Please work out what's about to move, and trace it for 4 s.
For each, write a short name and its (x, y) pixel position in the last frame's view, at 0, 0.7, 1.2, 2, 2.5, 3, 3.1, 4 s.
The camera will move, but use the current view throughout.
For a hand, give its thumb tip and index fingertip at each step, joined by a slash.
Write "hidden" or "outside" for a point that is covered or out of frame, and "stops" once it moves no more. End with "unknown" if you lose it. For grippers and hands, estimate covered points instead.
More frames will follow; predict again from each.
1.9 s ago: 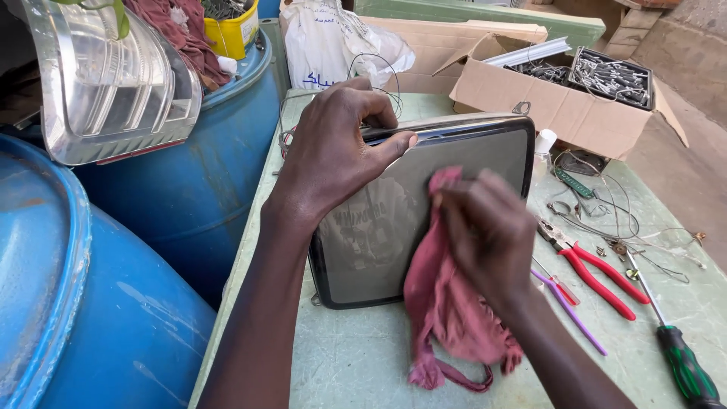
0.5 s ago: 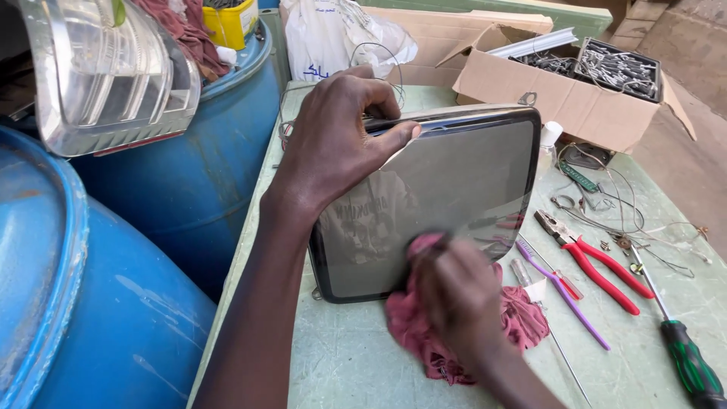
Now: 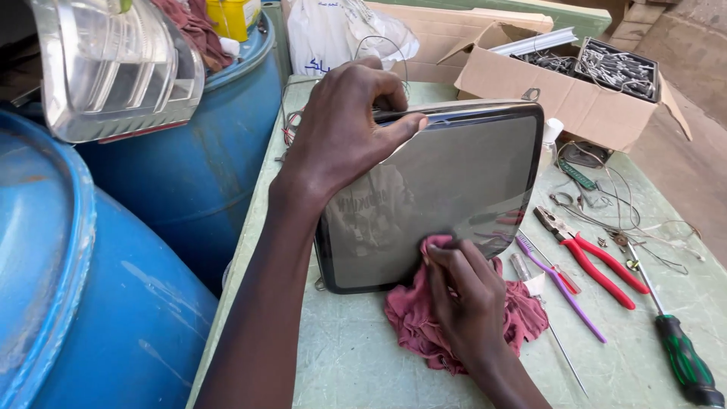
pink cloth rag: (429, 318) (442, 299) (442, 317) (440, 306) (450, 319) (467, 305) (451, 314) (454, 317)
right hand: (428, 251)/(427, 250) (444, 214)/(441, 207) (442, 235)/(440, 234) (454, 220)/(454, 220) (460, 244)/(461, 247) (482, 225)/(480, 231) (472, 237)/(470, 243) (464, 241)/(468, 248)

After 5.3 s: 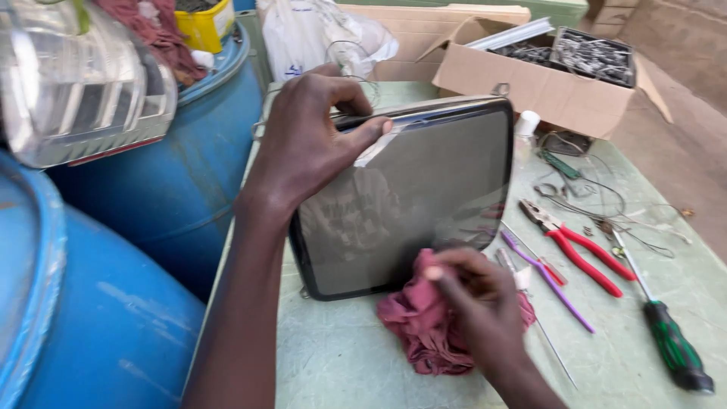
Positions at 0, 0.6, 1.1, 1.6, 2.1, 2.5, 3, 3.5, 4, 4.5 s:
pink cloth rag: (432, 324) (430, 332) (460, 301) (421, 321) (431, 326) (422, 323) (435, 298) (451, 279) (431, 311) (433, 323)
right hand: (428, 271)/(426, 266) (457, 325)/(445, 293) (483, 221)/(494, 212) (415, 233)/(412, 224) (409, 243)/(402, 240) (413, 230)/(405, 224) (434, 199)/(430, 190) (456, 170)/(452, 167) (430, 215)/(421, 211) (418, 247)/(415, 247)

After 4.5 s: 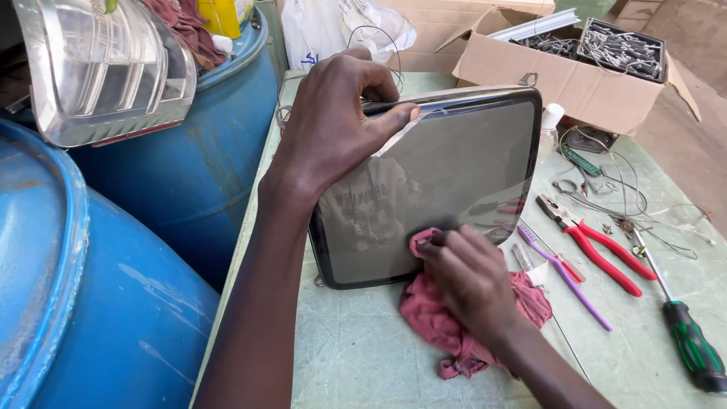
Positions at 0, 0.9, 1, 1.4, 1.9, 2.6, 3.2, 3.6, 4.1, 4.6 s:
pink cloth rag: (443, 318) (459, 304) (463, 287) (479, 266) (499, 236) (467, 262) (436, 257) (469, 278) (411, 277) (386, 287)
left hand: (415, 109)/(395, 115) (414, 110)/(396, 116) (413, 109)/(396, 114) (411, 111)/(393, 116) (407, 107)/(396, 115) (380, 95)/(389, 111) (373, 87)/(388, 117) (377, 47)/(388, 104) (338, 15)/(395, 66) outside/(375, 35)
right hand: (430, 241)/(427, 241) (461, 215)/(463, 215) (471, 188)/(470, 195) (511, 149)/(502, 157) (532, 96)/(528, 100) (461, 110)/(455, 110) (444, 124)/(433, 122) (347, 151)/(343, 155) (380, 134)/(374, 123) (336, 146)/(325, 140)

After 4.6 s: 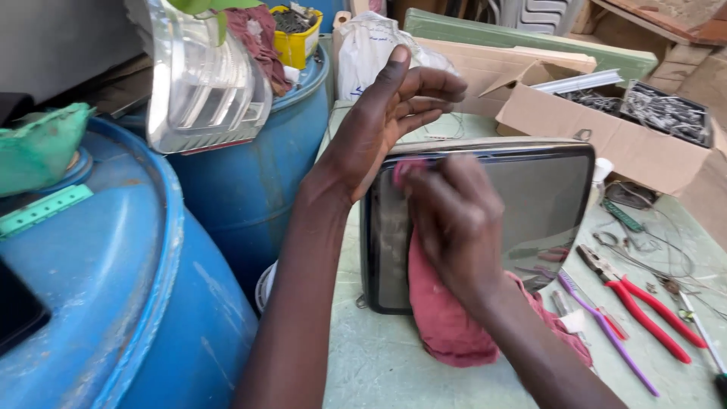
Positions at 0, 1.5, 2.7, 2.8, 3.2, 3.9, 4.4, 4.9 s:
pink cloth rag: (452, 316) (438, 321) (513, 323) (526, 301) (510, 329) (505, 341) (489, 346) (485, 349)
left hand: (399, 56)/(464, 89) (420, 72)/(461, 107) (469, 142)/(468, 156) stops
right hand: (417, 180)/(406, 173) (440, 210)/(434, 202) (582, 221)/(580, 229) (593, 180)/(589, 185) (573, 238)/(575, 237) (554, 287)/(551, 285) (535, 296)/(538, 300) (539, 299)/(536, 301)

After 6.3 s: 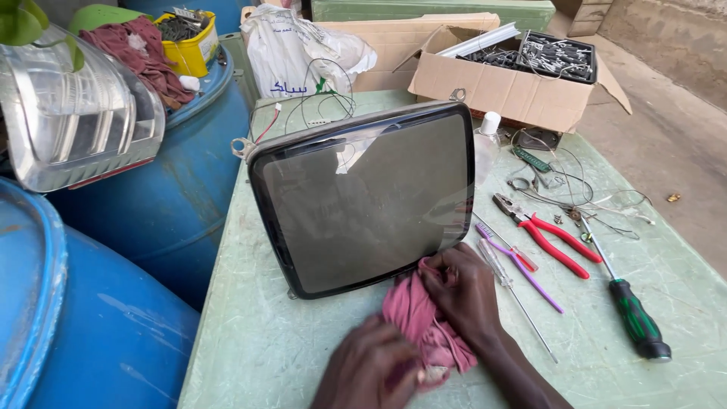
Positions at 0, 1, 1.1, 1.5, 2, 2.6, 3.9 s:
pink cloth rag: (423, 324) (370, 368) (371, 365) (364, 363) (360, 360) (394, 328) (455, 362)
left hand: (416, 373)/(420, 357) (297, 280)/(286, 260) (296, 281)/(282, 259) (294, 285)/(285, 267) (294, 285)/(284, 266) (297, 300)/(287, 279) (447, 335)/(449, 317)
right hand: (425, 269)/(429, 274) (390, 287)/(392, 294) (393, 286)/(393, 286) (377, 285)/(385, 296) (379, 284)/(384, 296) (455, 261)/(458, 257) (466, 311)/(459, 304)

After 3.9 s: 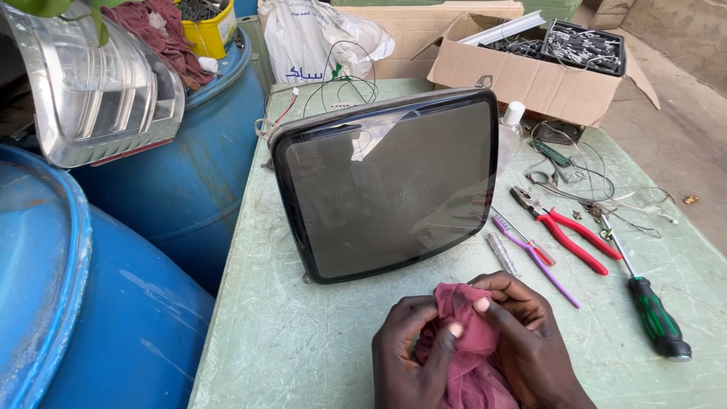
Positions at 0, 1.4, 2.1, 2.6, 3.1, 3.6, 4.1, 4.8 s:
clear plastic bottle with white cap: (507, 141) (525, 317) (510, 309) (509, 305) (509, 306) (513, 304) (565, 154) (516, 158)
left hand: (460, 325)/(462, 307) (450, 322)/(454, 324) (446, 323)/(460, 311) (446, 321)/(457, 316) (446, 323)/(458, 315) (444, 322)/(456, 314) (446, 324)/(456, 312) (442, 321)/(448, 314)
right hand: (478, 303)/(471, 296) (516, 348)/(501, 313) (513, 328)/(488, 296) (515, 325)/(488, 283) (515, 326)/(487, 283) (516, 328)/(489, 289) (553, 157)/(568, 137) (501, 168)/(519, 144)

